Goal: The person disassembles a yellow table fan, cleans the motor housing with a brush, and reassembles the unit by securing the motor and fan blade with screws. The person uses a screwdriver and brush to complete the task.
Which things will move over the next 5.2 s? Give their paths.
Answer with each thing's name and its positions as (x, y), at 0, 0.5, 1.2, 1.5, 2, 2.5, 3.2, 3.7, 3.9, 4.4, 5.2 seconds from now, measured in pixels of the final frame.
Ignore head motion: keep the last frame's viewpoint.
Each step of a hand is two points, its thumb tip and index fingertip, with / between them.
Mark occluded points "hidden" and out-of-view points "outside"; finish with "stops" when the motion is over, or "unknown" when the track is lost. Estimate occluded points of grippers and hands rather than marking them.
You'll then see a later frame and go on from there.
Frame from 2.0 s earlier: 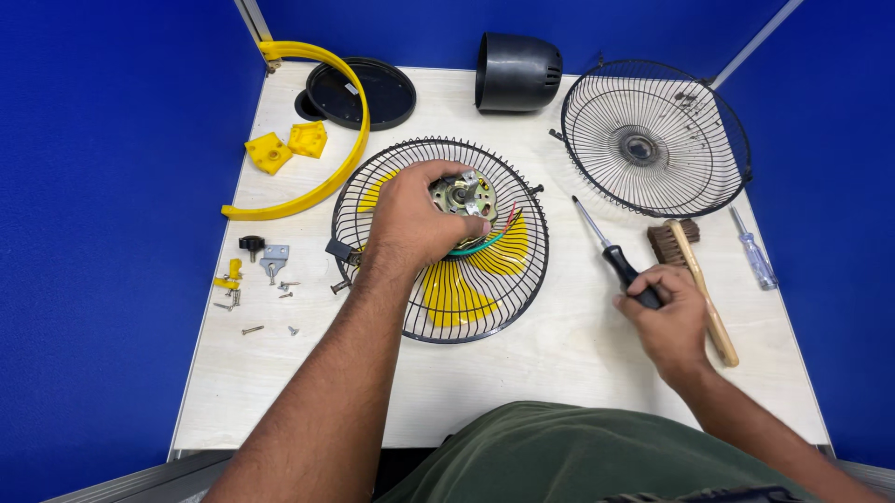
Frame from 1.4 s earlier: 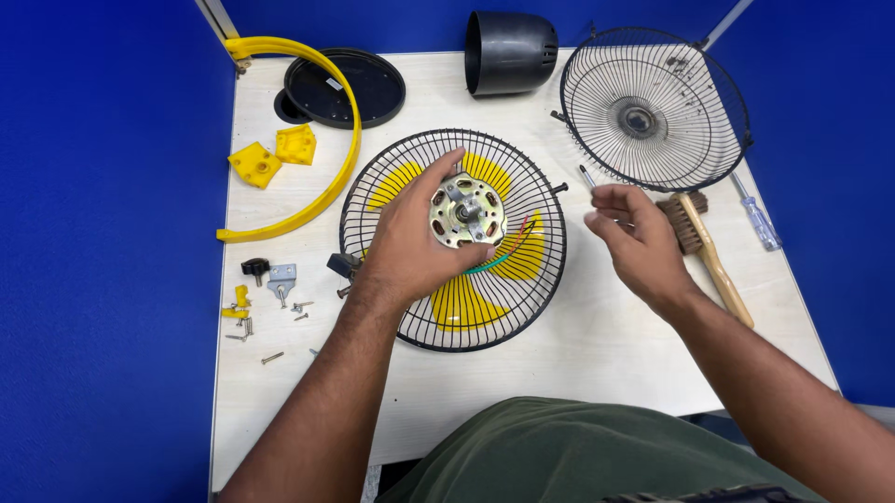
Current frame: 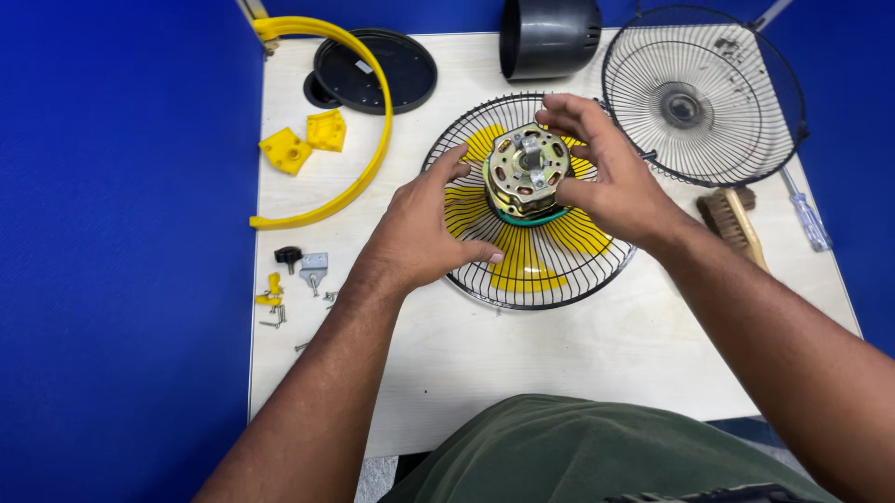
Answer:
left hand: (500, 260)/(456, 146) (367, 184)/(306, 141) (532, 171)/(516, 128) (553, 177)/(524, 131) (545, 196)/(511, 126) (547, 204)/(506, 118) (555, 204)/(482, 96) (561, 212)/(484, 115) (557, 225)/(476, 131) (442, 248)/(446, 295) (388, 301)/(400, 305)
right hand: (551, 194)/(551, 101) (595, 185)/(590, 88) (638, 157)/(635, 152) (607, 181)/(615, 140) (510, 157)/(530, 134) (521, 157)/(532, 140) (515, 172)/(530, 125) (628, 65)/(627, 60) (614, 54)/(625, 35) (614, 109)/(607, 124) (600, 202)/(601, 161)

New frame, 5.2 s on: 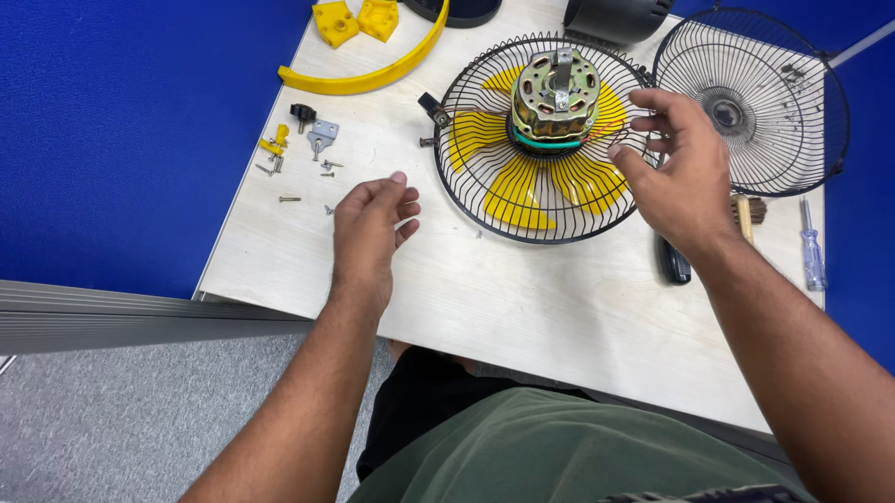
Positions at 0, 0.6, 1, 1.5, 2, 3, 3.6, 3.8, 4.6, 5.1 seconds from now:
small black wired capacitor: (429, 103) (429, 103) (429, 103) (439, 123) (516, 77) (557, 106) (550, 111) (550, 110) (514, 73) (488, 77)
black cup-shaped motor housing: (618, 15) (618, 15) (618, 15) (618, 15) (618, 15) (618, 15) (620, 39) (631, 45) (762, 91) (778, 102)
left hand: (396, 178)/(405, 192) (336, 171)/(318, 166) (404, 124)/(388, 115) (452, 150)/(438, 125) (515, 107)/(514, 62) (557, 141)/(557, 92) (552, 151)/(557, 104) (552, 150)/(558, 102) (543, 127)/(527, 54) (503, 114)/(443, 30)
right hand: (619, 148)/(632, 110) (598, 200)/(598, 200) (579, 213)/(579, 207) (602, 175)/(626, 131) (606, 166)/(625, 130) (631, 186)/(628, 141) (620, 70)/(656, 47) (629, 62)/(671, 45) (838, 93)/(763, 82) (884, 106)/(771, 96)

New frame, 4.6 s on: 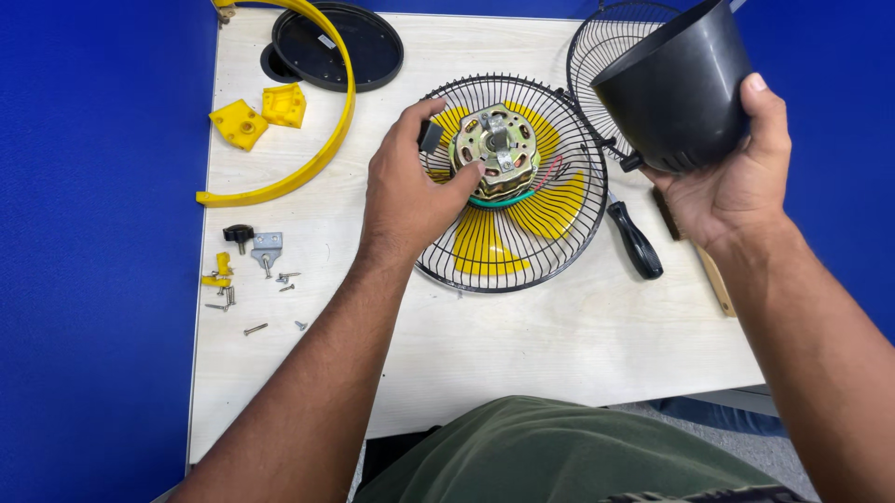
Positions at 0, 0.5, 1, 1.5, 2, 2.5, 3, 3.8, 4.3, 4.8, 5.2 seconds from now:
small black wired capacitor: (429, 136) (402, 149) (373, 164) stops
black cup-shaped motor housing: (678, 91) (700, 99) (705, 136) (683, 131) (646, 87) (619, 37) outside outside outside outside outside
wooden brush: (703, 258) (703, 258) (703, 258) (705, 233) (707, 209) (756, 25) outside (614, 64) (721, 6) outside outside
left hand: (476, 171)/(437, 105) (433, 166)/(344, 105) (541, 189)/(544, 134) (671, 203)/(621, 43) (696, 101)/(559, 50) outside/(536, 7) outside/(485, 9) outside outside outside outside
right hand: (752, 79)/(675, 70) (799, 83)/(687, 83) (806, 110)/(699, 105) (781, 139)/(673, 138) (736, 239)/(726, 239) (739, 96)/(731, 64) (684, 91)/(691, 33) (620, 146)/(602, 105) (707, 57)/(693, 21) (747, 46)/(730, 11) (754, 62)/(726, 45)

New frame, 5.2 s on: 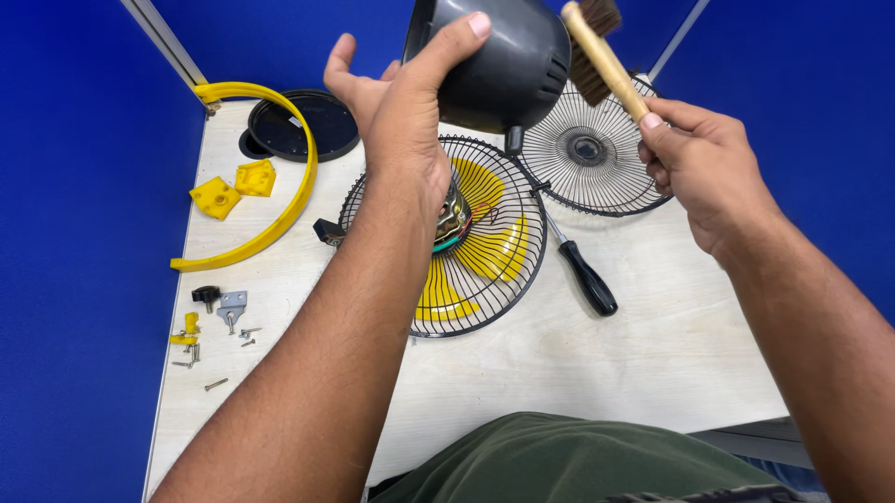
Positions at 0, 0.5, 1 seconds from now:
black cup-shaped motor housing: (492, 61) (515, 78) (560, 75)
wooden brush: (610, 70) (635, 64) (686, 44)
left hand: (466, 36)/(350, 37) (541, 58)/outside (593, 114)/outside
right hand: (645, 114)/(625, 102) (653, 74)/(603, 70) (633, 100)/(654, 84)

